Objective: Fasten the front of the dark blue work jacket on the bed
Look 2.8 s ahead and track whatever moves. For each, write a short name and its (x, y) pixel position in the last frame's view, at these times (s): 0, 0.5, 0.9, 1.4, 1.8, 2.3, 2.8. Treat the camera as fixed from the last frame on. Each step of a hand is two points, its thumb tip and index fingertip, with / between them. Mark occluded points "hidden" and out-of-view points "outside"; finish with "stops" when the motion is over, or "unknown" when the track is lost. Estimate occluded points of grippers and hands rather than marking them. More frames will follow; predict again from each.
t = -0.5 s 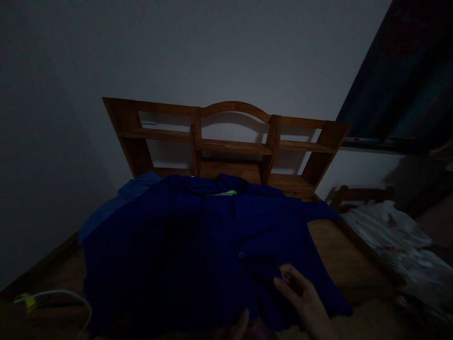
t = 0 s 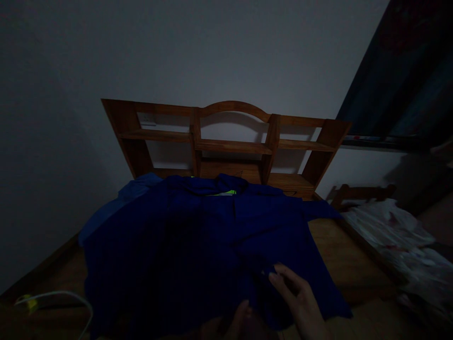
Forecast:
right hand: (271, 276)/(266, 273) (254, 287)/(248, 284) (255, 284)/(248, 285) (253, 280)/(252, 287) (250, 284)/(248, 286) (252, 292)/(248, 292) (251, 288)/(251, 296)

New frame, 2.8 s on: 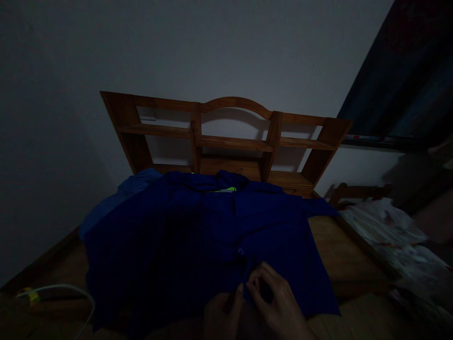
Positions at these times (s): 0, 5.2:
dark blue work jacket: (237, 241) (257, 225)
left hand: (242, 284)/(244, 304) (213, 174)/(215, 176)
right hand: (252, 281)/(252, 288) (273, 254)/(262, 247)

